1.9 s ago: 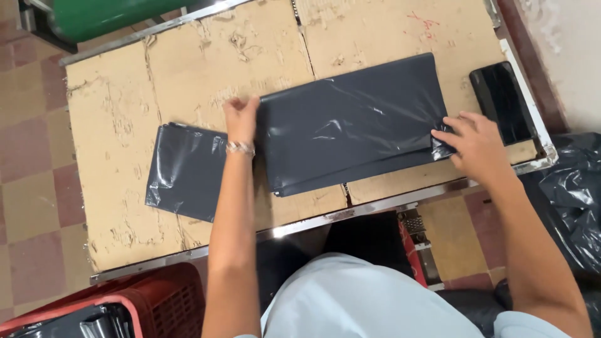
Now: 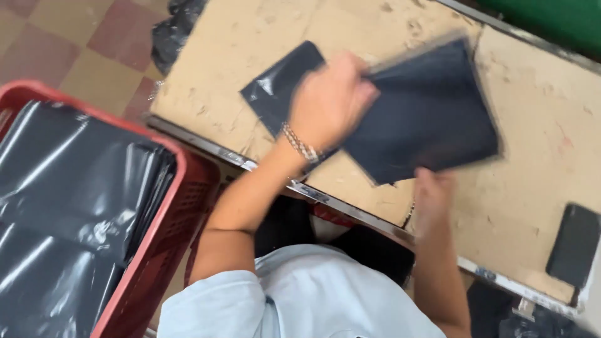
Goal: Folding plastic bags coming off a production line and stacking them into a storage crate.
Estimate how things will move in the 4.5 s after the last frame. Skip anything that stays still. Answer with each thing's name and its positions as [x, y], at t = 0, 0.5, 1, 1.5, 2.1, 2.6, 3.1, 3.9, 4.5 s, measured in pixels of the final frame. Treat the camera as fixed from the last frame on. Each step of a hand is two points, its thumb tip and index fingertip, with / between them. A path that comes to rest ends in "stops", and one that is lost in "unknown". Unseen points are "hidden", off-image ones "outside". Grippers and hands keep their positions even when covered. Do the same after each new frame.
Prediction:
black plastic bag bundle: [423, 113] [307, 107] [296, 115] outside outside [19, 294] outside hidden hidden
left hand: [371, 87]/[358, 72] [295, 66]/[275, 54] [285, 81]/[268, 52] outside outside/[2, 229] outside/[5, 234] outside outside outside
right hand: [418, 169]/[423, 155] [323, 144]/[334, 151] [335, 115]/[336, 90] [21, 294]/outside outside [106, 321]/outside [44, 319]/[19, 321] [543, 46]/[515, 48] [528, 102]/[531, 99]

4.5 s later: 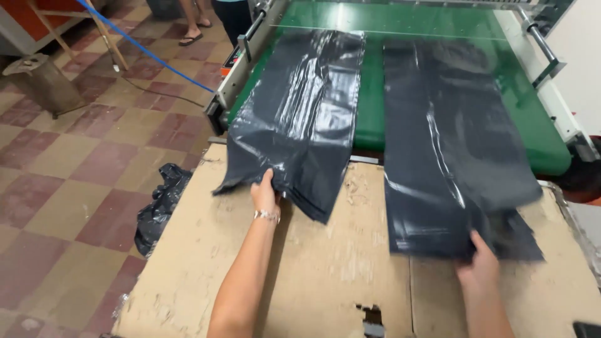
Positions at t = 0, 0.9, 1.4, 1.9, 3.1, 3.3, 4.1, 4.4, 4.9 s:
black plastic bag bundle: [296, 122] outside [291, 248] [290, 256] [291, 288] [294, 293] [297, 301] outside [281, 313]
black plastic bag bundle: [455, 155] [452, 288] stops
left hand: [270, 169]/[268, 178] outside [217, 314]/[192, 322] [219, 331]/[196, 325] [201, 233]/[227, 243] [217, 244]/[203, 242] outside [287, 317]/[289, 335] [236, 296]/[227, 291]
right hand: [470, 230]/[472, 225] outside [357, 261]/[368, 249] [368, 319]/[382, 286] [359, 298]/[351, 299] outside/[355, 317] outside outside outside

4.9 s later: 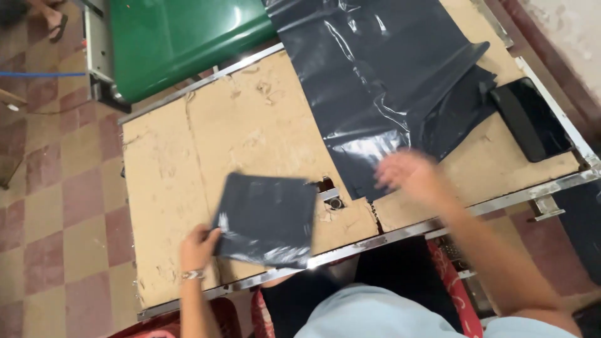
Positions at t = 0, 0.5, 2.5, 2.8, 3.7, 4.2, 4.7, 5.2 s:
black plastic bag bundle: [266, 221] [236, 224] stops
black plastic bag bundle: [380, 84] [392, 77] [407, 182] [373, 111] [371, 118] [377, 118] [369, 121] [375, 114]
left hand: [220, 229]/[212, 229] [378, 177]/[373, 144] [337, 282]/[335, 267] [255, 56]/[261, 64] [334, 208]/[308, 206] [313, 214]/[307, 204] [345, 136]/[337, 114] [302, 110]/[317, 122]
right hand: [388, 176]/[382, 165] [472, 29]/[482, 13] [592, 173]/[588, 151] [423, 42]/[440, 38] [453, 146]/[469, 122] [469, 153]/[485, 133] [405, 39]/[432, 23] [414, 48]/[420, 32]

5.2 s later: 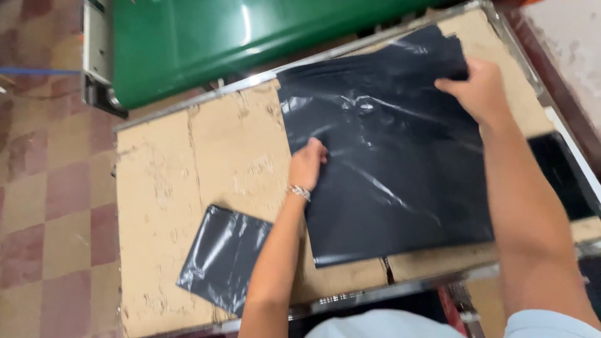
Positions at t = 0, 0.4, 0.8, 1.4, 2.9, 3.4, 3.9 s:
black plastic bag bundle: [390, 155] [394, 195] [396, 198] [440, 210] [240, 262] [224, 316] outside
left hand: [310, 141]/[325, 153] [290, 162]/[294, 162] [346, 247]/[327, 229] [419, 165]/[411, 198] [211, 236]/[195, 233] [169, 330]/outside outside
right hand: [438, 89]/[447, 73] [487, 188]/[477, 196] [504, 218]/[480, 198] [439, 276]/[434, 268] [260, 291]/[269, 272] [258, 286]/[255, 248] outside

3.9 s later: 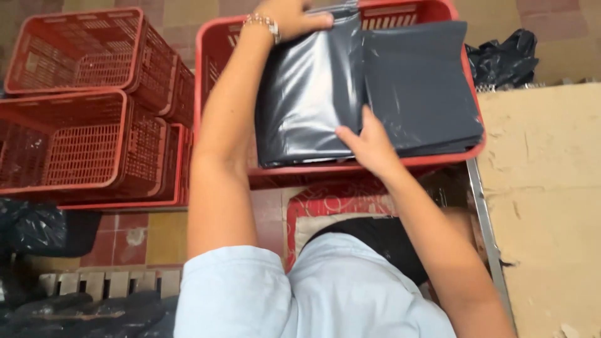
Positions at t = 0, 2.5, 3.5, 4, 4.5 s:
left hand: [328, 29]/[299, 32] [595, 264]/[596, 264] outside outside outside
right hand: [340, 127]/[352, 109] outside outside outside outside

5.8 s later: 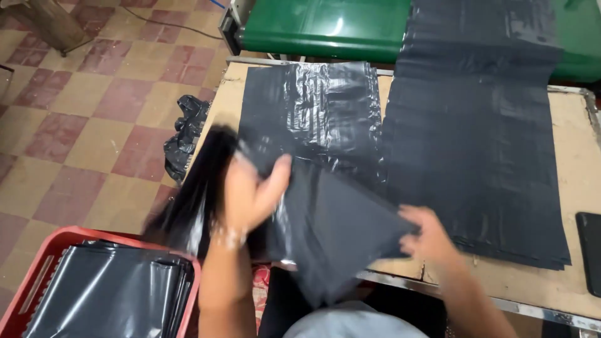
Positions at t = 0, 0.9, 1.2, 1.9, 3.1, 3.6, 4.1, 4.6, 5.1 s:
black plastic bag bundle: [305, 183] [285, 140] [293, 151] [298, 148] [301, 199] [322, 206] [370, 216] [312, 205] [290, 195]
black plastic bag bundle: [474, 141] [474, 141] [474, 141] [474, 141] [474, 141] [474, 141] [474, 141] [474, 141] [471, 181]
left hand: [285, 166]/[277, 159] [234, 201]/[231, 204] [246, 214]/[231, 212] [298, 148]/[293, 141] [301, 184]/[289, 160] [287, 255]/[285, 257] [305, 194]/[307, 204] [269, 189]/[259, 188] [377, 200]/[366, 200]
right hand: [394, 244]/[400, 212] [380, 207]/[395, 183] [385, 219]/[396, 192] [354, 105]/[360, 83] [307, 186]/[315, 160] [304, 273]/[297, 237] [398, 250]/[386, 252] [498, 250]/[498, 239] [404, 223]/[409, 217]

